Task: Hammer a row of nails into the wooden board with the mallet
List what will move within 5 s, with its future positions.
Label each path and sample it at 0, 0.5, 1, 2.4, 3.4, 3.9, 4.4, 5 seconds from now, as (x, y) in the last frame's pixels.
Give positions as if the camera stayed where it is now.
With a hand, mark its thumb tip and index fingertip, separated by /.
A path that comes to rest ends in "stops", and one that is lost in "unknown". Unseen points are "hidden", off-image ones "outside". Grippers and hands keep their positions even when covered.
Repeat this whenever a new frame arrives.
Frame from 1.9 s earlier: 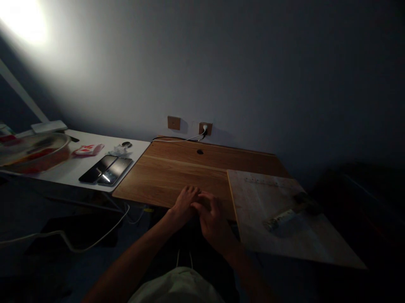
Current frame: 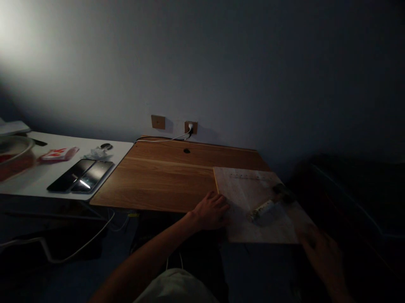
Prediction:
light wooden board: (258, 202) (242, 202) (204, 203) (189, 206) (189, 206) (189, 206) (188, 206) (187, 209)
mallet with black head and white handle: (270, 204) (270, 204) (270, 204) (197, 205) (197, 207) (197, 211) (205, 214) (205, 217)
left hand: (231, 222)/(227, 209) (214, 224)/(209, 211) (172, 229)/(171, 214) (173, 241)/(177, 212) (172, 241)/(176, 209) (171, 244)/(176, 208) (173, 243)/(176, 207) (171, 244)/(176, 212)

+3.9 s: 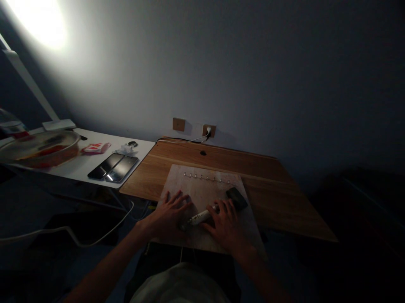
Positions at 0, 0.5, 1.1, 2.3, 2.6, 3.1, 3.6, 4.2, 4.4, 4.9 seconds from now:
mallet with black head and white handle: (214, 210) (221, 214) (221, 217) (224, 215) stops
left hand: (188, 237)/(193, 204) (190, 236)/(193, 204) (189, 237)/(193, 208) (184, 176)/(184, 175) (184, 175)/(184, 175) (183, 175)/(185, 175) (184, 174)/(184, 174) (185, 175)/(188, 175) stops
right hand: (201, 223)/(206, 207) (214, 225)/(215, 211) (213, 231)/(213, 215) (230, 182)/(230, 183) (230, 179)/(228, 180) (226, 179)/(222, 178) (229, 181)/(223, 178) (226, 181)/(224, 181) (224, 179)/(221, 179) (223, 181)/(219, 182)

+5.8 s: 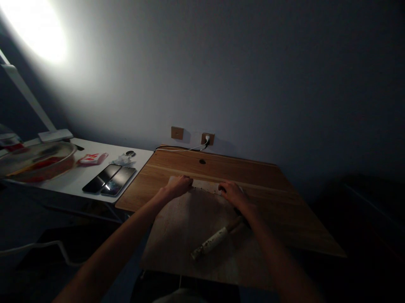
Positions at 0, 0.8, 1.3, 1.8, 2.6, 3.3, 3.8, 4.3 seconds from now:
bunch of small nails: (206, 190) (206, 190) (206, 189) (206, 189) (204, 185) (197, 195) (202, 201) (204, 201)
left hand: (190, 187)/(190, 189) (196, 186)/(194, 187) (196, 188)/(196, 188) (194, 176)/(192, 181) unknown
right hand: (223, 193)/(217, 192) (218, 179)/(223, 184) (214, 191)/(215, 188) (218, 178)/(214, 185) (209, 182)/(206, 185) (190, 184)/(191, 188) (212, 182)/(210, 184) (235, 231)/(220, 225)

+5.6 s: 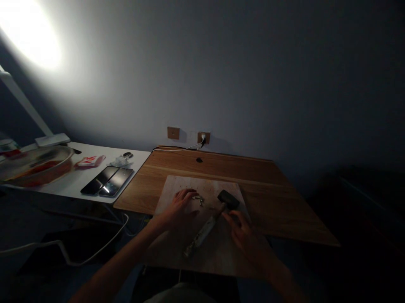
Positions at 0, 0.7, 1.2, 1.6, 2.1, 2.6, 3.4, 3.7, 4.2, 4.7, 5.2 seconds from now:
light wooden board: (201, 222) (202, 223) (202, 222) (202, 222) (202, 222) (202, 223) (177, 208) (167, 204) (162, 202) (163, 202) (168, 203)
left hand: (195, 213)/(198, 196) (164, 255)/(173, 238) (167, 248)/(174, 234) (168, 246)/(176, 232) (168, 246)/(176, 232) (169, 248)/(175, 237) (140, 225)/(144, 219) (128, 221)/(133, 213) (127, 213)/(132, 200) (133, 213)/(138, 200) (139, 215)/(142, 202)
right hand: (238, 229)/(222, 214) (251, 236)/(250, 228) (248, 235)/(248, 226) (248, 235)/(248, 225) (246, 235)/(247, 225) (244, 235)/(247, 224) (205, 225)/(210, 211) (189, 227)/(195, 210) (176, 225)/(180, 204) (167, 231)/(171, 211) (174, 232)/(177, 212)

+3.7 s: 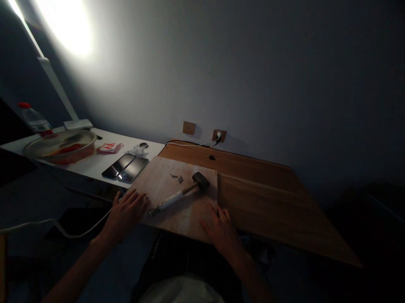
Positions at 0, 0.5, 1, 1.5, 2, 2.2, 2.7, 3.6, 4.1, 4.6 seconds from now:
light wooden board: (179, 195) (174, 193) (175, 193) (180, 195) (193, 206) (200, 210) (209, 219) stops
mallet with black head and white handle: (181, 194) (181, 194) (181, 194) (181, 194) (181, 194) (181, 194) (181, 194) (249, 229) (298, 224) (278, 202)
left hand: (144, 206)/(148, 199) (144, 198)/(147, 187) (148, 199)/(152, 188) (153, 202)/(157, 190) (172, 216)/(174, 202) (178, 225)/(183, 208) (189, 241)/(197, 222) (214, 204)/(218, 205) (221, 200)/(224, 200) (229, 204)/(228, 203)
right hand: (201, 220)/(207, 205) (189, 216)/(193, 197) (180, 221)/(184, 202) (187, 223)/(189, 205) (212, 238)/(210, 216) (221, 244)/(219, 220) (236, 253)/(236, 226) (240, 217)/(239, 214) (271, 208)/(265, 213) (262, 199)/(262, 188)

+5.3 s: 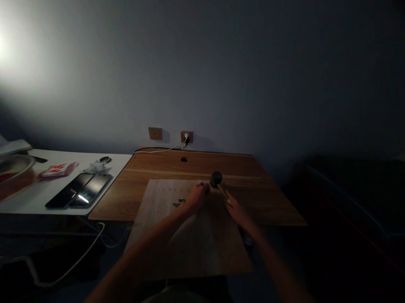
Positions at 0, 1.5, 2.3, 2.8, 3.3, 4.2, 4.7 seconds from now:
mallet with black head and white handle: (229, 204) (228, 206) (226, 212) stops
small metal nail: hidden hidden hidden hidden hidden (192, 199) (200, 190)
left hand: (206, 193)/(209, 194) (207, 190)/(212, 186) (206, 190)/(209, 181) (206, 190)/(209, 181) (209, 192)/(210, 182) (187, 200)/(187, 204) (194, 194)/(200, 192)
right hand: (224, 199)/(222, 189) (223, 200)/(222, 189) (223, 206)/(222, 194) stops

